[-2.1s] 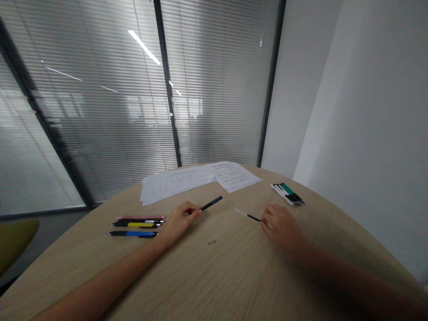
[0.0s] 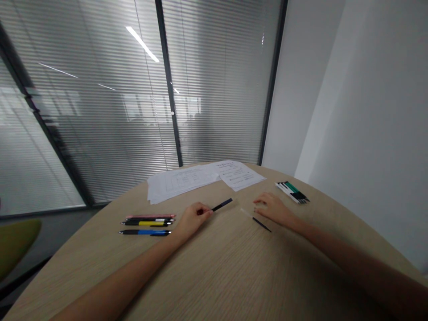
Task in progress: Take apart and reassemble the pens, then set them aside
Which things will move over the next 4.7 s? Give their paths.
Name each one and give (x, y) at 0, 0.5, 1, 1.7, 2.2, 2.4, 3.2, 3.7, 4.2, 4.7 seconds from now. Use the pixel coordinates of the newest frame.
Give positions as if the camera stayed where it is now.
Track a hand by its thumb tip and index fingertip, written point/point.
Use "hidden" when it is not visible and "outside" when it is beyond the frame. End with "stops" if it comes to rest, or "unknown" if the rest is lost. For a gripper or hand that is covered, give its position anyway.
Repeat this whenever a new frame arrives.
black pen barrel: (215, 209) (211, 210) (213, 207) (221, 203) (224, 205) (225, 206) (226, 213) (237, 225) (226, 209) (230, 216)
pen ink refill: (256, 220) (256, 219) (255, 219) (261, 206) (262, 205) (262, 205) (262, 209) (266, 224) hidden hidden
left hand: (210, 212)/(209, 214) (205, 209)/(207, 210) (207, 203)/(209, 208) (215, 208)/(213, 208) (218, 210)/(216, 210) (219, 211)/(217, 211) (218, 216)/(218, 215) (227, 228)/(233, 226) (222, 216)/(223, 215) (220, 221)/(222, 220)
right hand: (257, 209)/(254, 204) (261, 226)/(263, 226) (266, 219)/(266, 223) (272, 210)/(271, 213) (272, 209)/(272, 212) (273, 209)/(272, 212) (273, 210)/(271, 212) (267, 227)/(261, 221) (262, 213)/(255, 206) (259, 210)/(254, 209)

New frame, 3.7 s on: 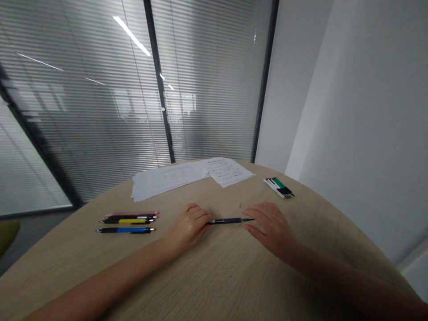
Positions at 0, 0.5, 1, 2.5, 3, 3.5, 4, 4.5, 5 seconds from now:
black pen barrel: (219, 221) (210, 206) (214, 213) (218, 221) (218, 220) (210, 210) (214, 216) (217, 219) (220, 223)
small pen spring: (241, 206) (241, 206) (240, 207) (243, 215) (241, 216) hidden hidden hidden hidden
metal pen tip cone: hidden hidden hidden hidden hidden (257, 208) (248, 209) (245, 215) (242, 218)
left hand: (209, 224)/(215, 223) (204, 213)/(206, 212) (203, 218)/(206, 217) (208, 226)/(211, 224) (207, 225)/(211, 223) (203, 217)/(205, 214) (205, 221)/(208, 219) (206, 224)/(209, 222) (208, 227)/(211, 225)
right hand: (247, 223)/(242, 217) (247, 209)/(240, 202) (244, 206)/(239, 205) (244, 216)/(238, 214) (243, 217)/(237, 213) (259, 207)/(255, 204) (249, 210)/(244, 208) (246, 219)/(242, 215) (245, 221)/(241, 220)

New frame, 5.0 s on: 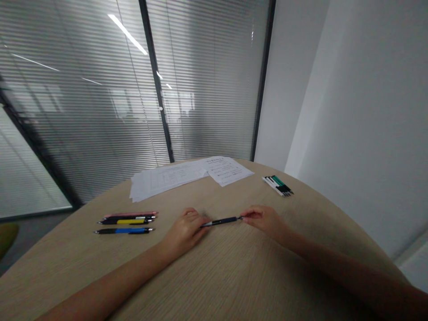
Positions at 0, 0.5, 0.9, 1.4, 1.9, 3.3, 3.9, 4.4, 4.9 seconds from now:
black pen barrel: (219, 222) (221, 225) (222, 227) (221, 223) (221, 225) (223, 230) (221, 225) (221, 226) (221, 229)
left hand: (207, 227)/(210, 225) (210, 231)/(213, 229) (208, 232)/(215, 230) (208, 228)/(212, 226) (208, 230)/(213, 228) (209, 235)/(215, 233) stops
right hand: (244, 220)/(240, 219) (243, 222)/(240, 223) (243, 219)/(247, 231) (244, 212)/(239, 217) (243, 224)/(244, 224) (241, 219)/(247, 238) (240, 216)/(242, 220) (242, 221)/(242, 216) (239, 221)/(245, 226)

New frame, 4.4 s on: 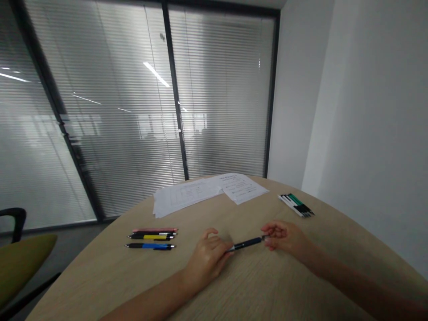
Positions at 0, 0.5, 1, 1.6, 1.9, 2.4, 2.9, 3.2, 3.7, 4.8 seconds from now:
black pen barrel: (241, 245) (242, 248) (247, 253) (242, 244) (244, 247) (243, 245) (244, 251) (243, 247) (243, 245) (272, 244)
metal pen tip cone: (264, 238) hidden hidden (265, 241) (265, 240) (266, 238) hidden hidden hidden (289, 282)
left hand: (230, 251)/(234, 249) (229, 253)/(235, 251) (232, 258)/(239, 255) (229, 248)/(233, 246) (232, 252)/(236, 250) (231, 251)/(234, 249) (230, 253)/(235, 251) (227, 247)/(233, 245) (229, 248)/(235, 245) (229, 246)/(229, 225)
right hand: (263, 241)/(262, 235) (260, 240)/(266, 247) (260, 236)/(276, 259) (265, 246)/(261, 242) (263, 240)/(268, 252) (266, 250)/(258, 238) (262, 243)/(271, 262) (261, 238)/(266, 263) (263, 250)/(277, 264) (269, 233)/(263, 236)

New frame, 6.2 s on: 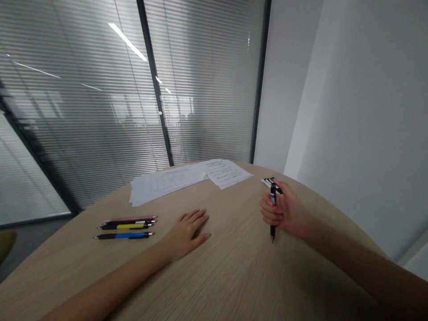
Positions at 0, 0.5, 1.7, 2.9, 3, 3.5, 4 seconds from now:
black pen barrel: (273, 210) (272, 208) (272, 212) (264, 193) (263, 195) (263, 194) (267, 188)
right hand: (271, 183)/(274, 205) (272, 181)/(268, 203) (271, 182)/(275, 202) (271, 200)/(263, 197) (270, 200)/(265, 197) (269, 198)/(270, 200) (270, 191)/(270, 191)

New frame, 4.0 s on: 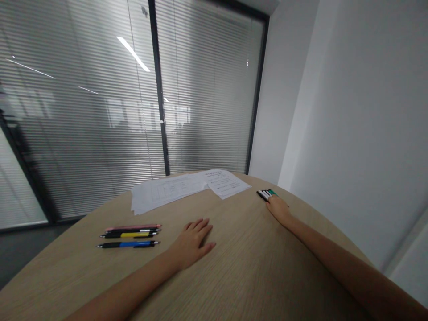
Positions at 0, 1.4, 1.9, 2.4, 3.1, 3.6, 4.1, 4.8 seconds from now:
pink pen: (134, 226) (134, 226) (138, 228) (166, 223) (209, 214) (220, 223) (222, 227) (229, 231)
left hand: (214, 244)/(212, 227) (204, 236)/(207, 219) (149, 226)/(150, 228) unknown
right hand: (268, 202)/(268, 202) (237, 244)/(232, 227) (237, 243)/(232, 227) (237, 243)/(232, 227) (244, 226)/(238, 225) (245, 223)/(247, 237) (246, 222)/(250, 237) (252, 217)/(256, 229)

